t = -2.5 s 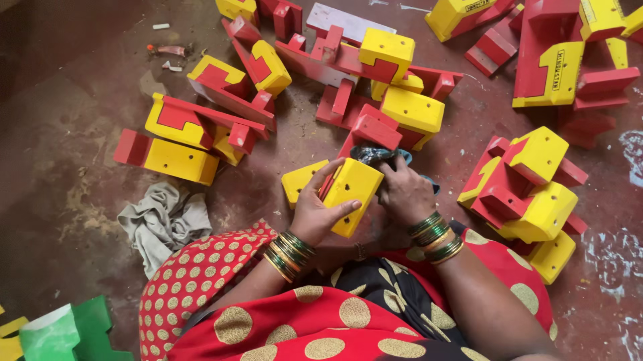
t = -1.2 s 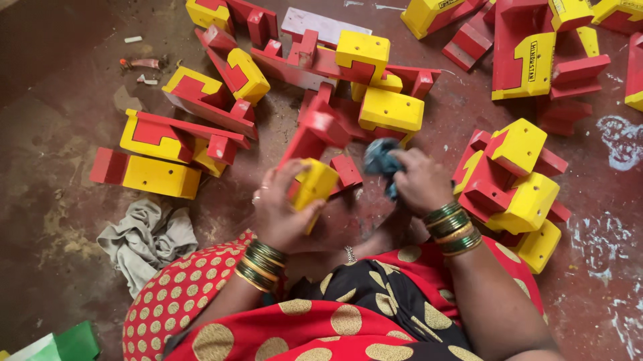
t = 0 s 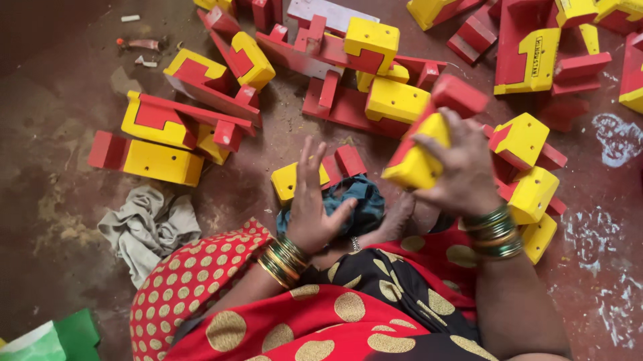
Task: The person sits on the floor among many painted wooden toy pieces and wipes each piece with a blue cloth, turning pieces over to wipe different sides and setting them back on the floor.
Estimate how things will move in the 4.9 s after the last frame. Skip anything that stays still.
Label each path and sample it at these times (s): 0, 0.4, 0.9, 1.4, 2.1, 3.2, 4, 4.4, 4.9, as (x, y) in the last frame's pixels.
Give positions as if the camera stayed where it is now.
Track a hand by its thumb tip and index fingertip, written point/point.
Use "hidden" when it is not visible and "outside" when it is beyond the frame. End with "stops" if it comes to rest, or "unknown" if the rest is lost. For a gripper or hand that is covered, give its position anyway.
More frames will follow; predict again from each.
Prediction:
blue cloth: (347, 204) (347, 204) (347, 204) (330, 212) (352, 217) (376, 226) (370, 184) (364, 188) (373, 187)
red and yellow wooden toy truck: (434, 135) (449, 147) (463, 141) (454, 150) stops
red and yellow wooden toy truck: (179, 120) (179, 120) (179, 120) (179, 120) (185, 118) (304, 157) stops
left hand: (356, 202)/(321, 143) (310, 165)/(275, 124) (159, 119)/(120, 101) (150, 121)/(123, 108) (239, 125)/(216, 112) (332, 213)/(326, 194) (351, 170)/(353, 157) (345, 173)/(348, 154) (337, 162)/(375, 166)
right hand: (412, 194)/(416, 139) (436, 179)/(434, 140) (409, 168)/(410, 144) (327, 241)/(324, 215) (364, 223)/(373, 216) (377, 212)/(369, 208) (385, 172)/(378, 159) (379, 168)/(364, 164) (396, 169)/(380, 159)

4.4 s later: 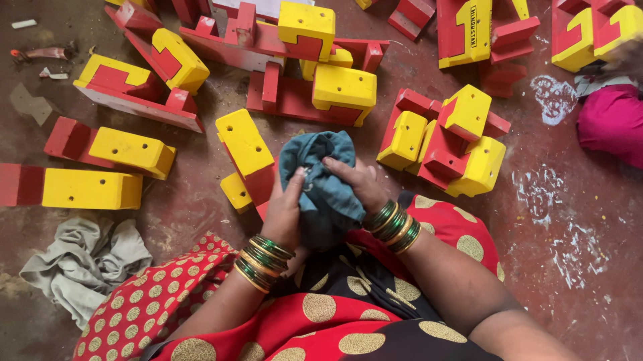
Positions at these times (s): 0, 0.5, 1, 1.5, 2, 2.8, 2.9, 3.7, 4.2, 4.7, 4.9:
blue cloth: (321, 183) (328, 183) (326, 173) (339, 167) (331, 182) (339, 185) (341, 185) (339, 179) (361, 141) (277, 202) (296, 186)
red and yellow wooden toy truck: (252, 158) (252, 158) (252, 158) (252, 158) (252, 158) (252, 158) (252, 158) (252, 158) (261, 165) (267, 150) (266, 149)
left hand: (299, 170)/(301, 149) (288, 161)/(328, 158) (301, 164)/(302, 143) (336, 176)/(302, 146) (314, 173)/(312, 158) (355, 200)/(326, 155) (352, 197)/(332, 158) (343, 186)/(305, 149) (278, 222)/(229, 175) (281, 210)/(262, 173) (284, 211)/(260, 167)
right hand: (334, 159)/(320, 157) (350, 159)/(333, 151) (349, 153)/(335, 146) (353, 151)/(353, 128) (338, 164)/(324, 157) (347, 156)/(328, 158) (348, 156)/(329, 145) (337, 165)/(325, 158) (367, 130)/(368, 120) (296, 212)/(273, 200) (309, 193)/(285, 174)

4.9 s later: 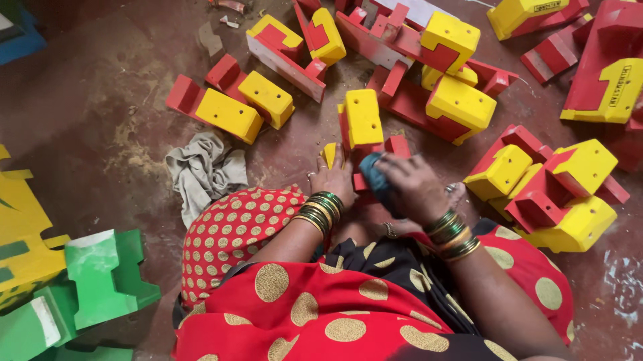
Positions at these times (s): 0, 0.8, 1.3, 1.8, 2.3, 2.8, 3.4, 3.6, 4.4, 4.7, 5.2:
blue cloth: (377, 178) (412, 180) (409, 178) (405, 178) (408, 179) (417, 132) (431, 146) (433, 141) (387, 128) (387, 128) (398, 164)
red and yellow wooden toy truck: (363, 136) (366, 129) (374, 120) (368, 140) (371, 139) (363, 140) (370, 141) (371, 140) (362, 141) (359, 143) (367, 142)
left hand: (355, 197)/(349, 151) (364, 181)/(344, 131) (345, 141)/(344, 127) (346, 155)/(369, 157) (338, 173)/(340, 136) (332, 165)/(322, 135) stops
right hand: (391, 186)/(378, 161) (418, 178)/(417, 154) (417, 174)/(417, 152) (411, 175)/(411, 153) (414, 172)/(415, 152) (421, 120)/(428, 101) (444, 134)/(448, 114) (440, 134)/(448, 113) (391, 130)/(388, 109) (391, 137)/(389, 116) (401, 152)/(421, 140)

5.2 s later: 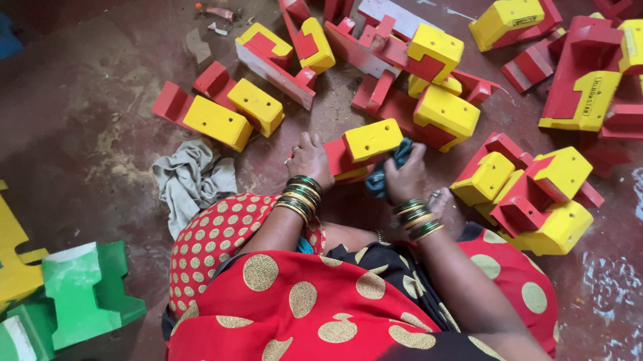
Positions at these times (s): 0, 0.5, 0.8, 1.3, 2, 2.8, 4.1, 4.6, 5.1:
blue cloth: (387, 170) (350, 175) (413, 160) (377, 168) (391, 187) (408, 203) (351, 185) (367, 181) (337, 233)
red and yellow wooden toy truck: (357, 149) (359, 148) (361, 147) (360, 146) (327, 149) (335, 139) (337, 144) stops
left hand: (325, 172)/(313, 142) (329, 172)/(314, 140) (329, 171)/(316, 139) (329, 172)/(315, 137) (375, 175)/(342, 121) (366, 174)/(329, 122) (338, 148)/(325, 126) stops
right hand: (389, 159)/(409, 147) (359, 184)/(355, 170) (410, 159)/(415, 146) (384, 175)/(384, 164) (389, 180)/(389, 162) (410, 196)/(414, 171) (349, 186)/(351, 160) (375, 179)/(374, 154) (351, 238)/(329, 220)

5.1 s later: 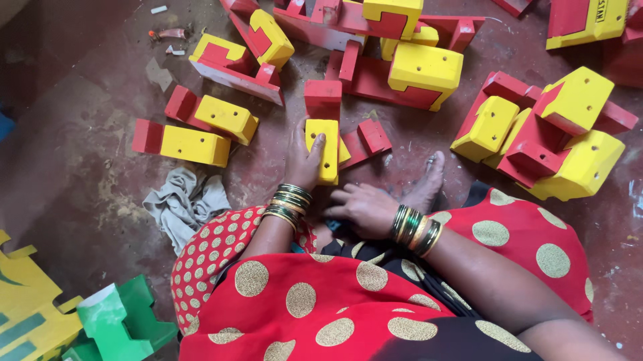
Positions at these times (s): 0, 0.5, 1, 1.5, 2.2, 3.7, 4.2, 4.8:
blue cloth: (340, 223) (353, 173) (362, 182) (346, 161) (376, 150) (359, 163) (371, 127) (365, 127)
red and yellow wooden toy truck: (323, 133) (325, 133) (326, 132) (323, 133) (339, 134) stops
left hand: (321, 135)/(306, 117) (325, 135)/(307, 116) (326, 135)/(307, 115) (316, 128)/(307, 115) (332, 166)/(319, 119) (330, 163)/(322, 125) stops
right hand: (355, 225)/(329, 212) (356, 170)/(348, 146) (362, 173)/(353, 157) (356, 171)/(344, 138) (382, 144)/(382, 120) (359, 165)/(357, 144) (381, 143)/(371, 111) (365, 143)/(351, 111)

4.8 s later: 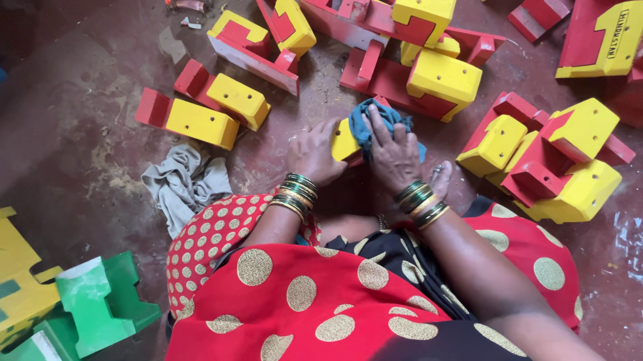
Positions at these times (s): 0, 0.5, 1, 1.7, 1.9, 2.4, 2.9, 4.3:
blue cloth: (378, 128) (387, 189) (373, 132) (367, 151) (369, 153) (419, 134) (402, 171) (437, 158)
left hand: (342, 158)/(338, 119) (342, 159)/(338, 122) (342, 159)/(339, 120) (340, 159)/(339, 120) (341, 158)/(337, 120) (317, 157)/(325, 121) (321, 156)/(327, 120) (346, 158)/(332, 107)
right hand: (374, 144)/(366, 110) (393, 193)/(391, 178) (372, 157)/(368, 126) (374, 169)/(377, 130) (372, 170)/(373, 139) (429, 150)/(415, 117) (401, 193)/(384, 168) (454, 155)/(443, 144)

